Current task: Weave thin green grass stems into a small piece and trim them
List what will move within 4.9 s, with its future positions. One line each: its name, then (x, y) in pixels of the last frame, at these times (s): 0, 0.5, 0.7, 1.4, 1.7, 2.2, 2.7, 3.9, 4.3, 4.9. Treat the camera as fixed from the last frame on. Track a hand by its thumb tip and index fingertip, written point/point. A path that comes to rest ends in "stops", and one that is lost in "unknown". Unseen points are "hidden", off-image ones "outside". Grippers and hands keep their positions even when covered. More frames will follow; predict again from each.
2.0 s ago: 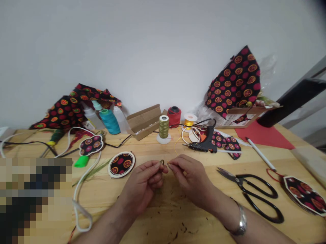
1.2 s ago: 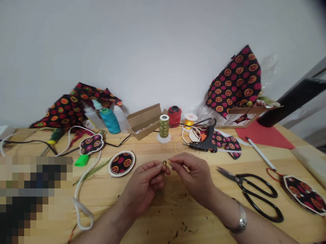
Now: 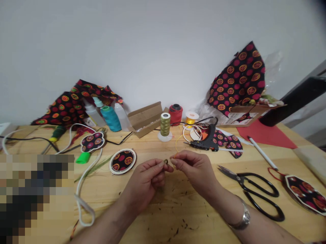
thin yellow cord: (172, 159) (169, 160) (170, 160) (170, 161) (171, 159) (171, 160) (169, 164) stops
right hand: (172, 161)/(171, 160) (168, 164)/(167, 163) (169, 163)/(168, 164) (170, 163)/(169, 164) (170, 162)/(170, 165) (171, 162)/(175, 162) (173, 167)/(167, 170) (176, 166)/(172, 171) (176, 163)/(176, 171) (175, 164)/(176, 173)

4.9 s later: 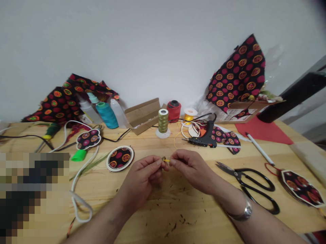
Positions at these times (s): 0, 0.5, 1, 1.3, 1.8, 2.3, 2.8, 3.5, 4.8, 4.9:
green grass stem bundle: (164, 159) (164, 159) (164, 159) (164, 160) (165, 161) (167, 165) (167, 166) (169, 173) (167, 164) (168, 165)
thin yellow cord: (168, 161) (167, 161) (167, 163) (167, 163) (167, 162) (168, 164) (168, 164) (170, 170) (170, 162) (170, 163)
left hand: (164, 161)/(166, 166) (164, 161)/(166, 167) (164, 160)/(167, 166) (164, 161)/(167, 168) (166, 162)/(168, 169) (170, 168)/(170, 176) (171, 171)/(172, 179) (173, 176)/(173, 185) (169, 162)/(172, 167) (171, 165)/(174, 172)
right hand: (172, 160)/(173, 169) (173, 163)/(171, 169) (175, 166)/(172, 170) (174, 166)/(172, 170) (174, 165)/(173, 171) (171, 161)/(170, 168) (169, 166)/(166, 163) (169, 171)/(170, 170) (168, 164)/(172, 165) (169, 165)/(171, 165)

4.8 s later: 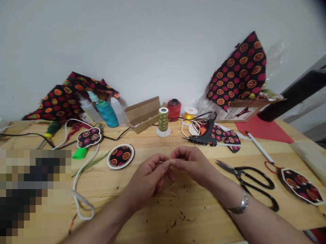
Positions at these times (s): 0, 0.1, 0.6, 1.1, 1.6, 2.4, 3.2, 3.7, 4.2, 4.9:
left hand: (170, 160)/(172, 165) (171, 163)/(174, 169) (169, 162)/(172, 172) (167, 159)/(171, 168) (167, 161)/(172, 172) (166, 161)/(170, 170) (166, 163)/(170, 172) (166, 162)/(170, 170) stops
right hand: (168, 162)/(172, 163) (169, 163)/(171, 163) (170, 156)/(171, 161) (169, 159)/(168, 160) (168, 160)/(168, 161) (170, 159)/(169, 160) (171, 161)/(170, 161) (170, 163)/(170, 163) (170, 161)/(169, 162) (169, 160)/(168, 159)

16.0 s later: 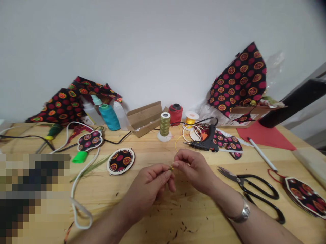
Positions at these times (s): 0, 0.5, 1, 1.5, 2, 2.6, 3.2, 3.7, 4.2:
left hand: (173, 171)/(175, 184) (172, 174)/(179, 169) (175, 178)/(179, 170) (170, 172)/(176, 175) (169, 171)/(172, 186) (169, 170)/(171, 185) (169, 173)/(173, 188) stops
right hand: (173, 161)/(177, 167) (173, 162)/(177, 168) (171, 165)/(175, 171) (173, 163)/(177, 169) (174, 162)/(177, 169) (172, 169)/(167, 168) (173, 167)/(174, 173) (174, 167)/(168, 170) (176, 166)/(170, 171)

